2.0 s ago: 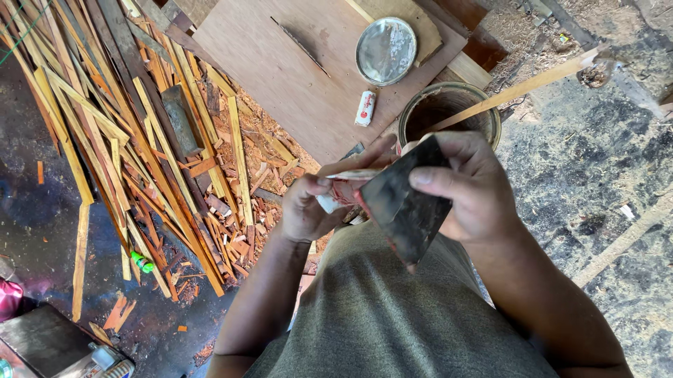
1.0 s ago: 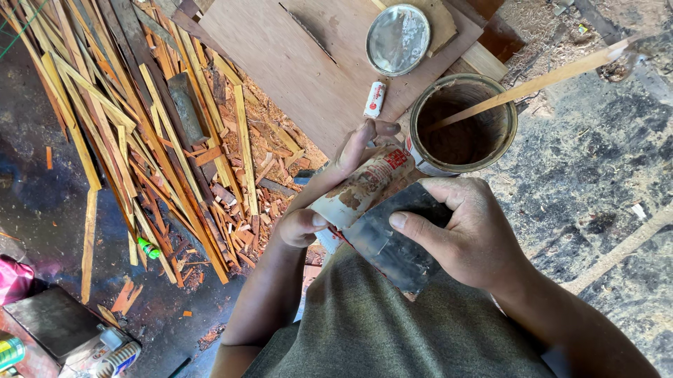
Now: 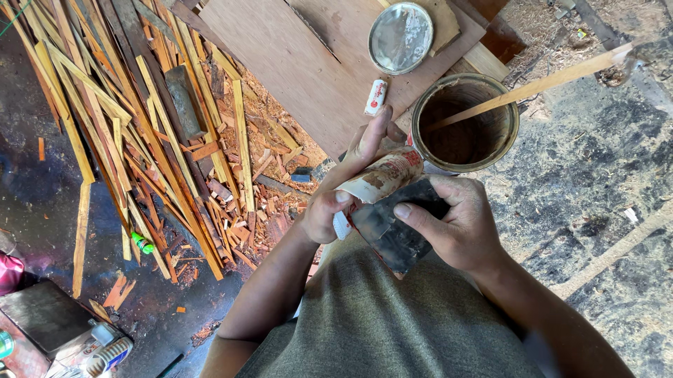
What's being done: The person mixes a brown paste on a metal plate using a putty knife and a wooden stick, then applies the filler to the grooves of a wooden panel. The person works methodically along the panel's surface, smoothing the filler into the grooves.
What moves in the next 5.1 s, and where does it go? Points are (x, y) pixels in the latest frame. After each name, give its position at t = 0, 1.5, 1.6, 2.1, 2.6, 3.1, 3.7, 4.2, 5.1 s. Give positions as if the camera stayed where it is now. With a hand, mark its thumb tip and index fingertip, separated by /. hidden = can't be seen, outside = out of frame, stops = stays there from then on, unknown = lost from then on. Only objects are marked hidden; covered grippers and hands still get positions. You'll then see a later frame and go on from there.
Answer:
dark metal putty scraper: (400, 225) (400, 247) (400, 247) (398, 240) (403, 242) (413, 236) (427, 249) (473, 228) (447, 204)
large white and red hardener tube: (379, 178) (392, 189) (392, 191) (391, 185) (389, 184) (382, 184) (392, 204) (340, 122) (332, 101)
left hand: (348, 203)/(385, 111) (354, 220)/(390, 131) (355, 222)/(388, 131) (359, 220)/(392, 131) (358, 218)/(388, 129) (339, 210)/(381, 119) (342, 228)/(400, 133) (351, 127)/(338, 90) (352, 169)/(343, 171)
right hand: (400, 209)/(394, 204) (397, 207)/(386, 192) (400, 206)/(388, 190) (402, 207)/(389, 196) (402, 207)/(389, 190) (420, 213)/(409, 206) (426, 233)/(420, 231) (480, 208)/(469, 204) (455, 186)/(445, 182)

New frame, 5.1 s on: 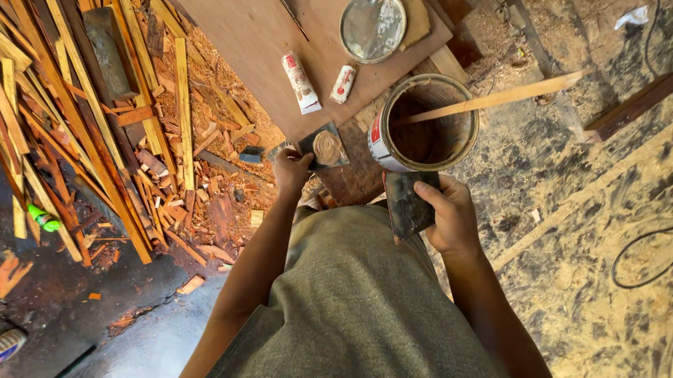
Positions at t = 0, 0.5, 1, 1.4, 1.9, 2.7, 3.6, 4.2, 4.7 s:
dark metal putty scraper: (409, 202) (392, 176) (381, 161) (402, 165) (428, 185) (402, 195) (395, 194) (434, 241) (437, 238)
metal mixing plate with brown paste: (324, 148) (284, 165) (201, 204) (156, 208) (234, 206) (272, 199) (343, 216) (366, 239) (378, 248)
left hand: (311, 155)/(300, 156) (287, 161)/(296, 145) (304, 143)/(314, 123) (287, 138)/(298, 115) (307, 153)/(325, 132) (325, 164)/(345, 144) (350, 170)/(368, 161) (367, 180)/(379, 172) (370, 184)/(391, 184)
right hand: (419, 185)/(410, 180) (410, 174)/(401, 167) (383, 181)/(379, 161) (420, 176)/(416, 168) (446, 196)/(444, 179) (405, 212)/(407, 208) (416, 227)/(421, 227) (452, 247)/(453, 248) (437, 239)/(440, 241)

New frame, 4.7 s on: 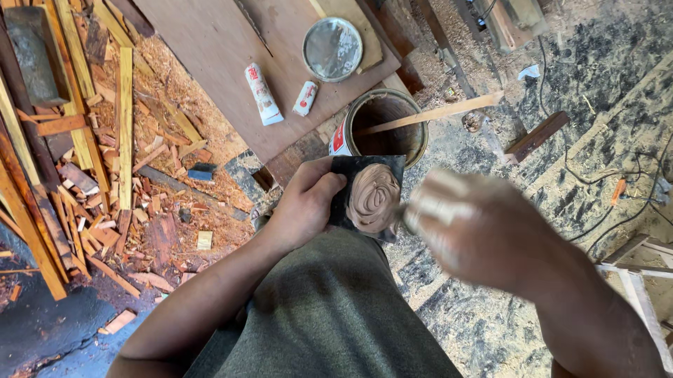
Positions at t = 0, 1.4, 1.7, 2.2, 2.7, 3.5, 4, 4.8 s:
dark metal putty scraper: (404, 215) (384, 232) (389, 217) (391, 209) (399, 204) (435, 222) (478, 234) (465, 212)
metal mixing plate with brown paste: (367, 194) (371, 190) (362, 185) (356, 185) (357, 188) (383, 175) (380, 169) (405, 209)
left hand: (340, 176)/(358, 178) (347, 173)/(360, 177) (337, 171)/(353, 171) (328, 166)/(338, 162) (327, 168)/(342, 166) (355, 155)/(364, 164) (352, 150)/(373, 156) (402, 173)/(399, 166)
right hand: (405, 215)/(406, 218) (405, 229)/(407, 224) (400, 221)/(407, 219) (392, 204)/(404, 212) (415, 204)/(414, 208) (439, 236)/(433, 220) (479, 235)/(481, 223) (480, 200)/(477, 203)

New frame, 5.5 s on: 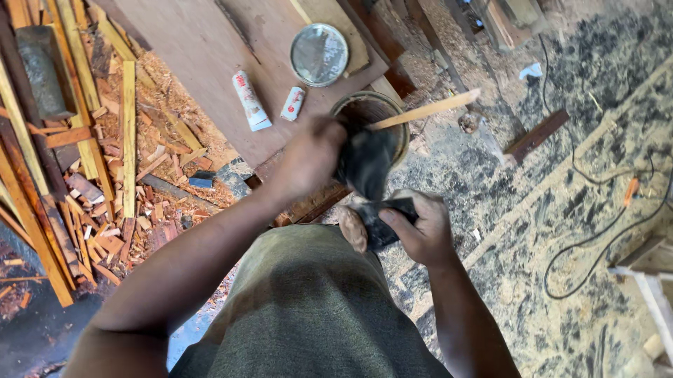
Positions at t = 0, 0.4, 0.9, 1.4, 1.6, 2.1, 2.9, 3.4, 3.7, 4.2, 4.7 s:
dark metal putty scraper: (381, 223) (427, 200) (385, 200) (421, 144) (372, 167) (322, 182) (454, 342) (482, 359) (511, 361) outside outside
metal mixing plate with brown paste: (368, 160) (317, 155) (322, 139) (282, 125) (282, 124) (269, 123) (387, 256) (463, 306) (487, 301) (544, 331) (536, 344)
left hand: (340, 130)/(347, 140) (274, 136)/(297, 132) (281, 125)/(303, 127) (241, 124)/(261, 109) (242, 124)/(258, 125) (230, 120)/(247, 112) (373, 225)/(396, 230) (459, 283)/(467, 297) (485, 282)/(491, 290) (543, 310)/(551, 316) (540, 318)/(540, 324)
right hand: (387, 211)/(391, 213) (435, 201)/(436, 181) (368, 195)/(376, 180) (429, 168)/(435, 136) (380, 189)/(393, 159) (311, 180)/(313, 170) (488, 343)/(485, 325) (498, 357)/(491, 346) (518, 361)/(518, 352) outside outside

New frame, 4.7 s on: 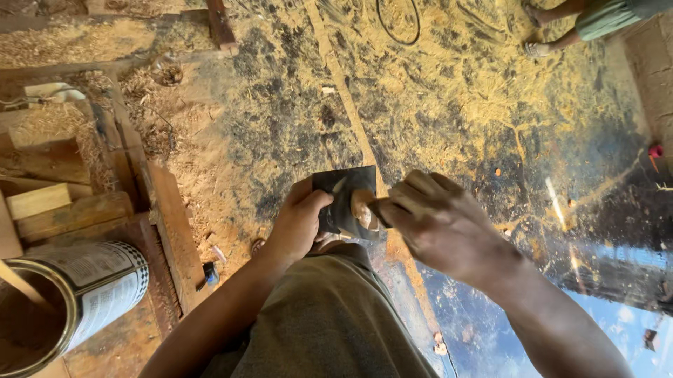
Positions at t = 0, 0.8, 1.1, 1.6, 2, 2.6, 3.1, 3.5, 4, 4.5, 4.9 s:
dark metal putty scraper: (379, 213) (517, 169) (565, 143) (598, 69) outside outside outside outside outside outside outside
metal mixing plate with brown paste: (346, 202) (457, 152) (489, 143) (528, 79) (552, 0) outside outside outside outside outside outside
left hand: (323, 185)/(331, 186) (443, 150)/(449, 146) (476, 134)/(482, 133) (515, 70)/(514, 69) outside outside outside outside outside outside outside
right hand: (403, 206)/(386, 213) (533, 155)/(524, 165) (573, 133)/(559, 142) (602, 70)/(602, 68) outside outside outside outside outside outside outside

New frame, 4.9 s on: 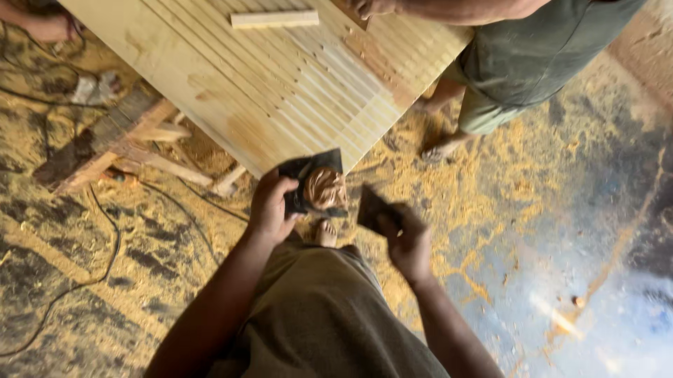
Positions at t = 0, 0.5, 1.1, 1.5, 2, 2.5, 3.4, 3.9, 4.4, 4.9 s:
dark metal putty scraper: (375, 212) (353, 129) (368, 73) (381, 58) (386, 49) (378, 15) (385, 61) (378, 74) (394, 44) (387, 48)
metal mixing plate with brown paste: (314, 185) (291, 102) (281, 98) (279, 114) (288, 106) (286, 99) (358, 80) (363, 87) (335, 40) (332, 83)
orange-brown wooden plank: (349, 11) (349, 11) (349, 11) (349, 11) (331, 1) outside outside hidden hidden hidden
left hand: (292, 183)/(305, 170) (275, 91)/(291, 86) (264, 88)/(281, 86) (264, 105)/(275, 103) (273, 97)/(285, 96) (272, 90)/(285, 89) (346, 69)/(360, 71) (354, 78)/(366, 81) (321, 31)/(333, 29) (319, 75)/(333, 77)
right hand: (382, 219)/(381, 212) (361, 130)/(358, 119) (378, 71)/(376, 63) (393, 56)/(392, 50) (398, 41)/(399, 40) (390, 6)/(390, 2) (389, 69)/(384, 53) (378, 82)/(371, 69) (398, 49)/(397, 44) (388, 49)/(387, 40)

